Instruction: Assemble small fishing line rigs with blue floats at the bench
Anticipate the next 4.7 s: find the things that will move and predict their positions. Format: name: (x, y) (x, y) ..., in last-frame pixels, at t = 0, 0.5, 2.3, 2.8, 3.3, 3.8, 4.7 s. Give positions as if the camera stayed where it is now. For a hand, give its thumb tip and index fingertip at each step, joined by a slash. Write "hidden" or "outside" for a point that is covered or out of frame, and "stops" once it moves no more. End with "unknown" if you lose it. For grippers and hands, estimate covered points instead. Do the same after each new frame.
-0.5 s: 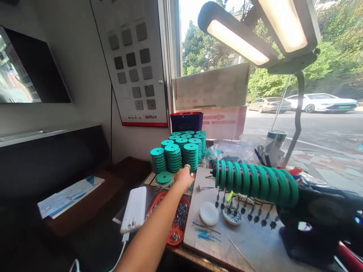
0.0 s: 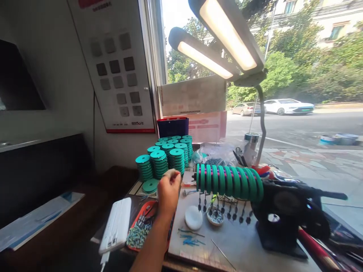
left hand: (181, 176)/(182, 175) (212, 261)/(212, 255) unknown

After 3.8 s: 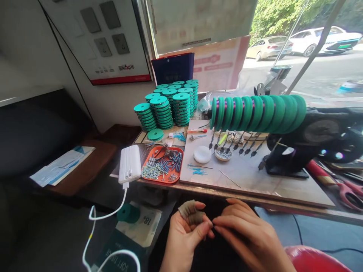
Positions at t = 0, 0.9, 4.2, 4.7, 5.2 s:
left hand: (212, 223)/(204, 208) (215, 229)/(217, 234) unknown

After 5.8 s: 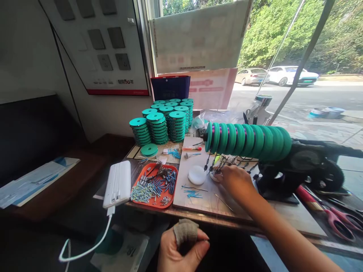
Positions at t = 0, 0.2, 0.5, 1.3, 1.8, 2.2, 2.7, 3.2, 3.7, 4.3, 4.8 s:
thin blue rig sleeve: hidden hidden hidden (215, 266) outside outside outside outside (209, 267) outside (201, 271)
left hand: (207, 240)/(206, 241) (205, 241)/(206, 242) (204, 241)/(205, 243) (214, 265)/(215, 268) outside outside outside outside (201, 269)/(198, 267) (205, 271)/outside (202, 271)/outside
right hand: (220, 174)/(221, 176) (218, 173)/(220, 177) (224, 178)/(222, 179) (220, 270)/outside outside outside outside outside outside outside outside

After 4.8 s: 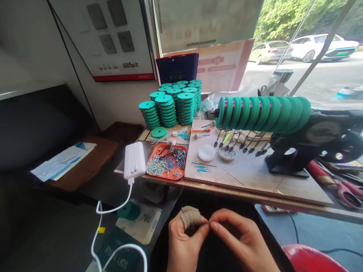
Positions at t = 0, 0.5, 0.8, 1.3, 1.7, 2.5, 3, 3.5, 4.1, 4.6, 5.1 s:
left hand: (209, 222)/(207, 226) (208, 223)/(208, 231) (206, 223)/(209, 233) (209, 226)/(211, 230) (210, 226)/(211, 231) (215, 215)/(211, 220) (219, 217)/(214, 221) (219, 219)/(221, 220) (214, 220)/(213, 224) stops
right hand: (212, 222)/(210, 229) (211, 224)/(210, 232) (210, 225)/(210, 234) (213, 225)/(212, 233) (214, 225)/(212, 232) (251, 165)/(249, 172) (256, 194)/(249, 200) (237, 215)/(233, 224) (224, 219)/(219, 224) (226, 221)/(222, 229) (223, 222)/(219, 229)

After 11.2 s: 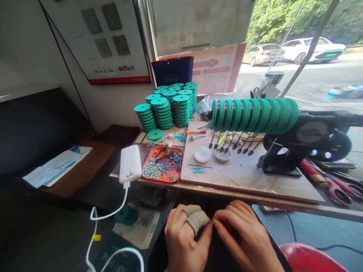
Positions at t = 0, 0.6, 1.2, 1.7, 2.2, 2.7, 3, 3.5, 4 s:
left hand: (206, 217)/(211, 222) (206, 218)/(210, 223) (207, 219)/(211, 224) (205, 219)/(211, 224) (207, 216)/(213, 219) (209, 206)/(215, 209) (211, 202)/(216, 205) (212, 200)/(214, 205) (211, 203)/(214, 204)
right hand: (218, 220)/(216, 225) (218, 220)/(215, 224) (219, 221)/(215, 226) (218, 222)/(214, 227) (217, 214)/(211, 215) (221, 203)/(217, 206) (224, 200)/(218, 203) (225, 197)/(220, 203) (225, 196)/(220, 203)

